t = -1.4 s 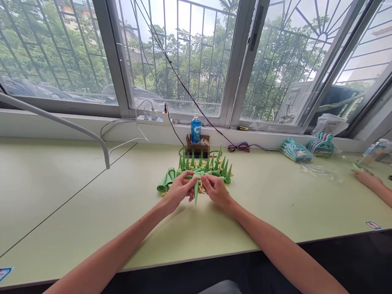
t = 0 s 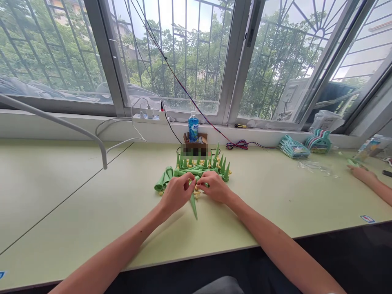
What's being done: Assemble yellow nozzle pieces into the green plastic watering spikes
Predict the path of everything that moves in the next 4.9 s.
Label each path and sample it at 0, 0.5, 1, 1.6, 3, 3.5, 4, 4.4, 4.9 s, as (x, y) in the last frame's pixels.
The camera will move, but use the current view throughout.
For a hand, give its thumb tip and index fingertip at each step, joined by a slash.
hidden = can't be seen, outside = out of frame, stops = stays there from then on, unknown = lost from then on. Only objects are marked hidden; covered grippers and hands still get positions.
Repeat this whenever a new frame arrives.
green plastic watering spike: (193, 203) (193, 203) (194, 203) (193, 203) (193, 201) (193, 201) (193, 203) (193, 203) (194, 192)
yellow nozzle piece: hidden hidden hidden (197, 184) (199, 176) stops
right hand: (197, 186)/(198, 189) (196, 188)/(196, 190) (198, 186)/(195, 188) (198, 179)/(195, 179) (201, 173)/(201, 179) (202, 173)/(202, 178) (201, 173)/(201, 179) (201, 174)/(201, 179) (202, 175)/(204, 181)

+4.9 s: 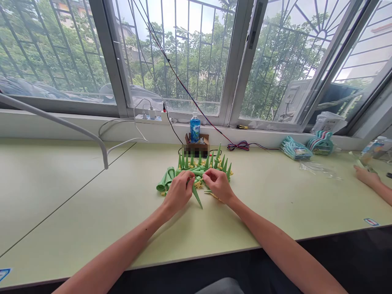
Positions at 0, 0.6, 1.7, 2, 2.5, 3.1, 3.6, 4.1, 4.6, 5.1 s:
yellow nozzle piece: (203, 177) (203, 177) (198, 179) stops
right hand: (204, 175)/(205, 181) (204, 176)/(204, 182) (200, 179)/(201, 184) (199, 179)/(200, 184) (200, 180)/(199, 184) (199, 178)/(205, 188) (198, 183)/(197, 184) (197, 182)/(201, 190) (197, 183)/(197, 184) (199, 180)/(200, 186)

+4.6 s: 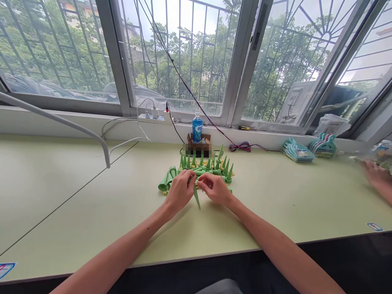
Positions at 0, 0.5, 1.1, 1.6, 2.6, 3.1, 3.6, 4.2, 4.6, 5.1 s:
left hand: (195, 177)/(197, 179) (197, 180)/(198, 180) (201, 186)/(201, 178) (199, 184)/(200, 177) (199, 184)/(200, 177) (201, 184)/(201, 177) (202, 185)/(203, 178) (200, 184)/(201, 177) stops
right hand: (198, 183)/(198, 184) (200, 180)/(201, 186) (200, 177)/(209, 189) (200, 181)/(201, 186) (201, 179)/(202, 183) (202, 176)/(209, 186) (204, 174)/(209, 188) (201, 178)/(206, 188) (200, 182)/(202, 184) (200, 184)/(206, 187)

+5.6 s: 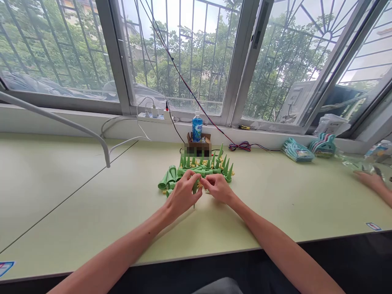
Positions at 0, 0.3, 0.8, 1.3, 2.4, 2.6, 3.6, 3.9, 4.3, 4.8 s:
green plastic watering spike: (195, 189) (195, 187) (195, 186) (195, 187) (195, 186) (195, 186) (195, 187) (198, 187) (202, 185) (200, 179)
left hand: (199, 187)/(203, 179) (199, 184)/(202, 177) (199, 182)/(201, 175) (200, 184)/(203, 177) (201, 184)/(203, 178) (201, 183)/(203, 178) (201, 185)/(203, 177) (203, 184)/(203, 177) (204, 179)/(198, 176) (199, 171)/(194, 174)
right hand: (201, 180)/(209, 190) (202, 175)/(208, 189) (201, 178)/(202, 182) (201, 177)/(208, 187) (202, 175)/(208, 188) (202, 175)/(208, 189) (201, 176)/(211, 186) (202, 173)/(211, 186) (204, 171)/(210, 184) (197, 184)/(199, 178)

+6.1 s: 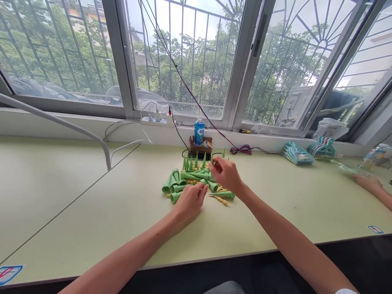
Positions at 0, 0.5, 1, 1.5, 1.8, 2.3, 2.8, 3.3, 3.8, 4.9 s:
green plastic watering spike: (213, 160) (213, 151) (213, 151) stops
yellow nozzle piece: (209, 163) (209, 145) (209, 145) (209, 145) (210, 148) hidden hidden hidden hidden hidden
left hand: (207, 187)/(203, 199) (210, 190)/(205, 202) (211, 191)/(205, 202) (211, 192)/(206, 203) (211, 193)/(206, 204) (211, 195)/(207, 205) (210, 195)/(207, 206) (210, 196)/(208, 206) (209, 195)/(207, 204) (209, 189)/(205, 187)
right hand: (210, 164)/(212, 167) (213, 145)/(215, 149) (212, 146)/(214, 152) (210, 147)/(212, 150) (211, 148)/(212, 153) (211, 149)/(212, 153) (199, 163)/(199, 165) (204, 175)/(198, 176) (205, 174)/(203, 173) (206, 177)/(208, 168)

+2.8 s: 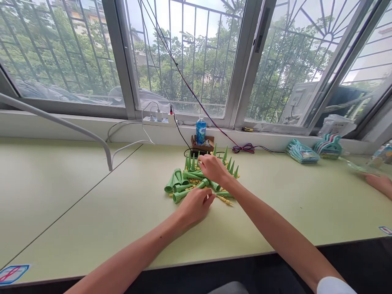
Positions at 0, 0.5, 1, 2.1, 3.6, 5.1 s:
green plastic watering spike: (201, 173) (199, 172) (204, 171) (211, 177) (213, 184) (205, 180)
left hand: (213, 195)/(210, 205) (213, 196)/(211, 205) (211, 194)/(210, 203) (211, 188)/(208, 187) (214, 189)/(212, 184) (209, 181)/(206, 179)
right hand: (202, 162)/(201, 164) (206, 174)/(200, 175) (207, 173)/(205, 172) (209, 176)/(210, 167) (207, 178)/(213, 179) (224, 197)/(229, 198)

